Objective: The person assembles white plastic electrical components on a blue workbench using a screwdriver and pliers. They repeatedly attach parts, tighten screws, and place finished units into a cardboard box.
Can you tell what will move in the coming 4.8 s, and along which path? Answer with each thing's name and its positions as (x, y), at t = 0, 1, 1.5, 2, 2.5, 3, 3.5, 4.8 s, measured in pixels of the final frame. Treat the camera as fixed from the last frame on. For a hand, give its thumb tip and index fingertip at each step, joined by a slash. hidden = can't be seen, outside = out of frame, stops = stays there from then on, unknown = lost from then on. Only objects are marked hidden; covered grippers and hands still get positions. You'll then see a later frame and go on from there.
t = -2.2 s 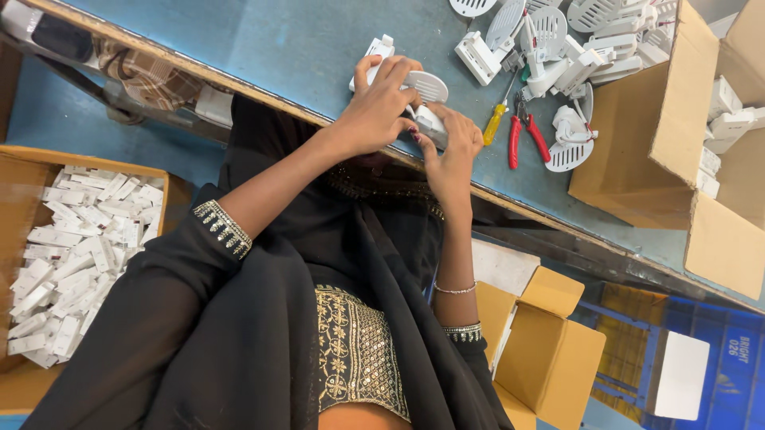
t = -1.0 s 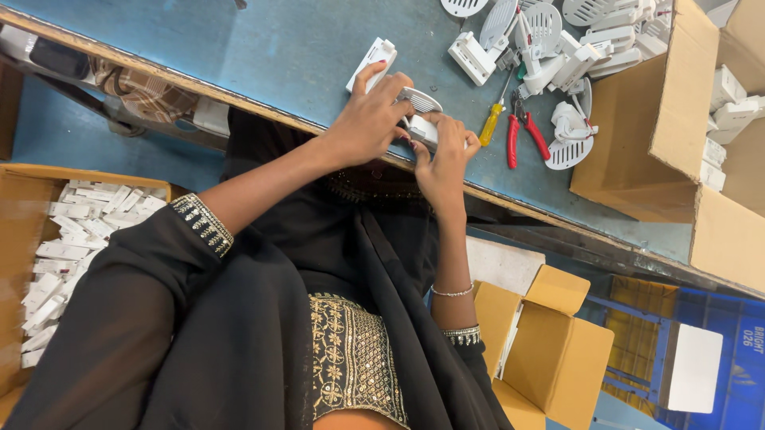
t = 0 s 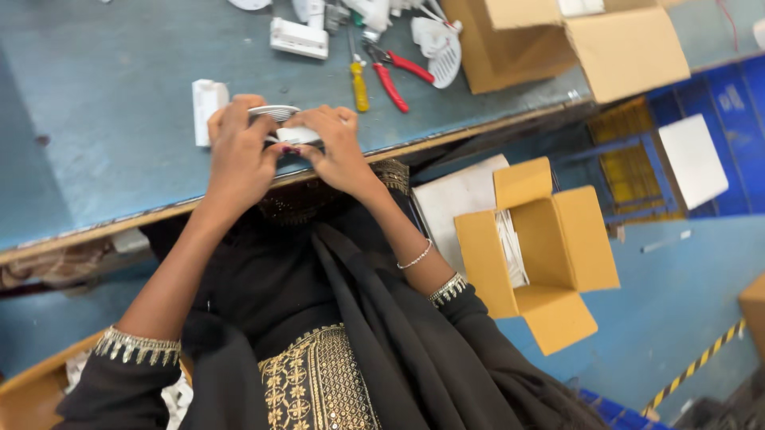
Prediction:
white track-light mount with slotted disc: (306, 26) (306, 26) (306, 26) (306, 26) (317, 38) (179, 102) (170, 104) (207, 119)
white rectangular LED driver: hidden hidden hidden hidden hidden hidden (335, 122) (306, 145)
yellow-handled screwdriver: (356, 67) (356, 67) (356, 67) (356, 67) (356, 67) (356, 67) (356, 67) (429, 40)
right hand: (299, 150)/(289, 127) (428, 132)/(425, 115) (603, 16)/(608, 14) (567, 44)/(586, 35) (569, 27)/(601, 31) outside (371, 111)/(361, 112) (462, 22)/(461, 16)

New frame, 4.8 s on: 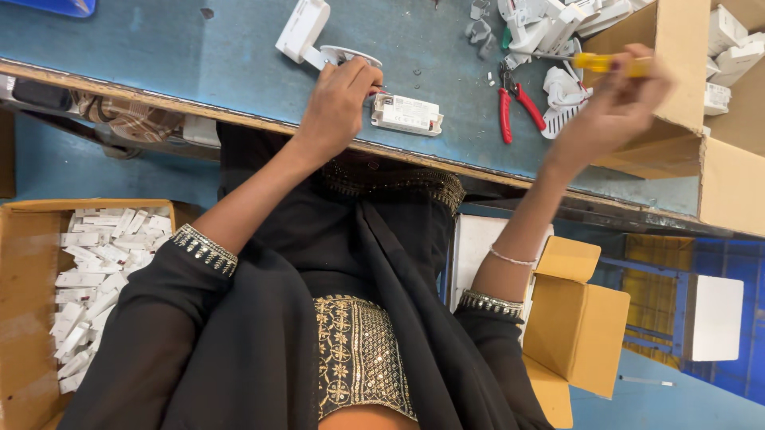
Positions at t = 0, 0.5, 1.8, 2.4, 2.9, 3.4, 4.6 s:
white track-light mount with slotted disc: (326, 48) (315, 46) (307, 43) (323, 54) (312, 47) (309, 45) (331, 30)
yellow-handled screwdriver: (578, 60) (541, 80) (444, 58) (453, 62) (466, 76) (456, 71) (451, 75)
left hand: (365, 89)/(376, 82) (369, 94)/(378, 90) (363, 100)/(372, 92) (377, 102)/(387, 90) (380, 94)/(379, 87) (380, 94)/(381, 88) (367, 94)/(378, 94)
right hand: (625, 56)/(626, 49) (674, 62)/(591, 101) (524, 5)/(490, 65) (530, 14)/(492, 67) (554, 38)/(516, 85) (545, 31)/(506, 81) (535, 31)/(498, 80)

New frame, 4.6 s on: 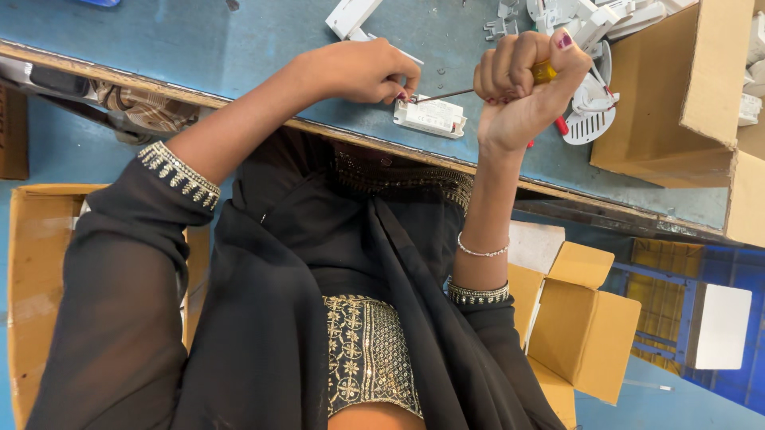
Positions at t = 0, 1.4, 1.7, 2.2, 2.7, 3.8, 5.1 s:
white track-light mount with slotted disc: (368, 33) (376, 45) (382, 42) (384, 35) stops
yellow-handled screwdriver: (490, 86) (485, 92) (481, 94) (483, 96) (491, 103) (496, 105) (498, 109)
left hand: (389, 93)/(400, 94) (410, 100)/(411, 93) (398, 104)/(413, 97) (404, 101)/(412, 96) (412, 93)/(418, 93) (402, 95)/(403, 96) (402, 97)/(401, 94)
right hand: (575, 42)/(529, 89) (563, 53)/(517, 99) (556, 56)/(514, 101) (553, 61)/(510, 103) (572, 75)/(522, 111) (582, 85)/(530, 117) (584, 90)/(534, 125)

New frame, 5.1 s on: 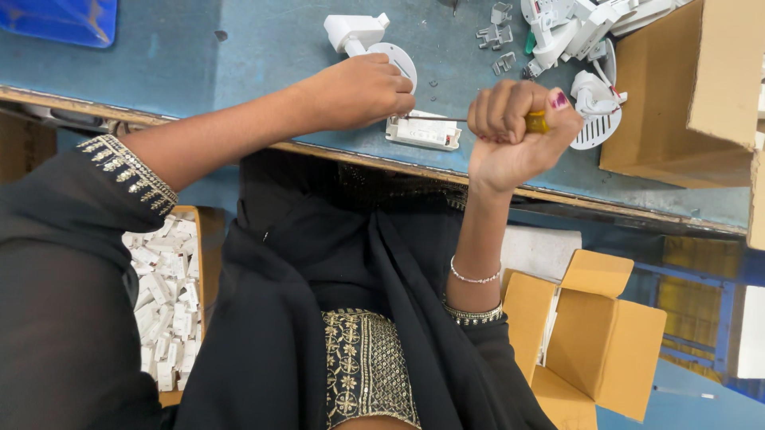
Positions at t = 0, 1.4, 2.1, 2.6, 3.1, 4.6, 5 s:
white track-light mount with slotted disc: (371, 50) (372, 55) (375, 55) (374, 56) (371, 58) (375, 71) (370, 70)
yellow-handled screwdriver: (482, 121) (482, 123) (495, 126) (485, 121) (480, 114) (534, 112) (495, 87)
left hand: (393, 111)/(393, 108) (395, 113)/(401, 105) (387, 113)/(406, 102) (386, 112)/(405, 101) (397, 114)/(408, 104) (407, 125)/(413, 118) (405, 122)/(409, 119)
right hand: (567, 98)/(520, 135) (563, 111)/(514, 141) (585, 112)/(535, 144) (561, 98)/(520, 136) (553, 84)/(513, 127) (601, 141)/(570, 133) (495, 115)/(501, 110)

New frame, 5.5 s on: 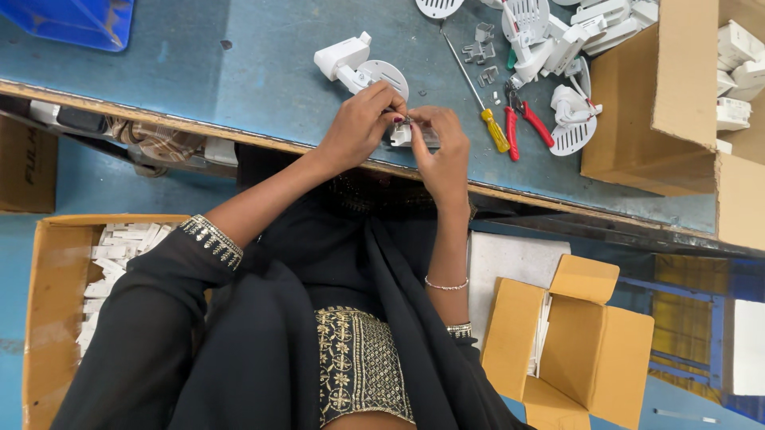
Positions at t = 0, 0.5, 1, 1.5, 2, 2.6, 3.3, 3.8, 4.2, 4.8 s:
white track-light mount with slotted disc: (361, 74) (359, 74) (357, 74) (370, 66) (366, 66) (373, 54) (376, 54) stops
right hand: (412, 126)/(413, 114) (414, 125)/(413, 119) (405, 145)/(415, 114) stops

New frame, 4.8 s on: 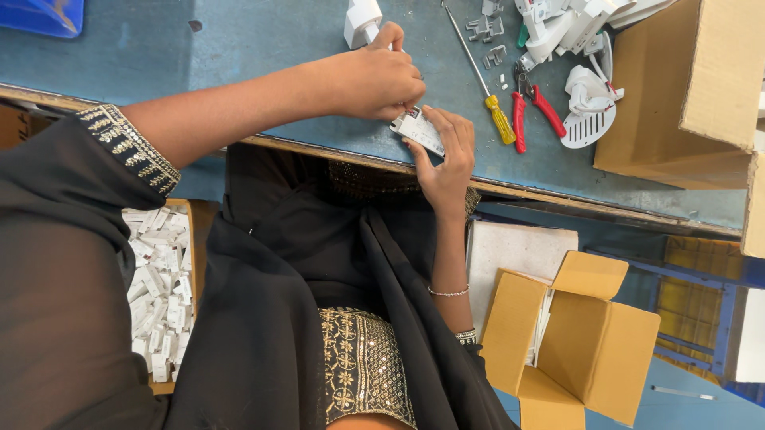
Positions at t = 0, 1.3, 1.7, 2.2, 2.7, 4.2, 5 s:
white track-light mount with slotted disc: (374, 38) (366, 56) (368, 57) (374, 71) (375, 75) (370, 68) (371, 58)
yellow-handled screwdriver: (485, 87) (481, 93) (602, 82) (512, 131) (504, 128) (479, 117) (484, 122)
left hand: (402, 113)/(396, 108) (400, 122)/(397, 118) (403, 124)/(403, 115) (397, 119)/(398, 122) stops
right hand: (405, 140)/(426, 109) (495, 131)/(511, 125) (621, 79)/(636, 63) (632, 113)/(560, 151) (611, 105)/(555, 145) (572, 90)/(525, 127) (585, 101)/(535, 130)

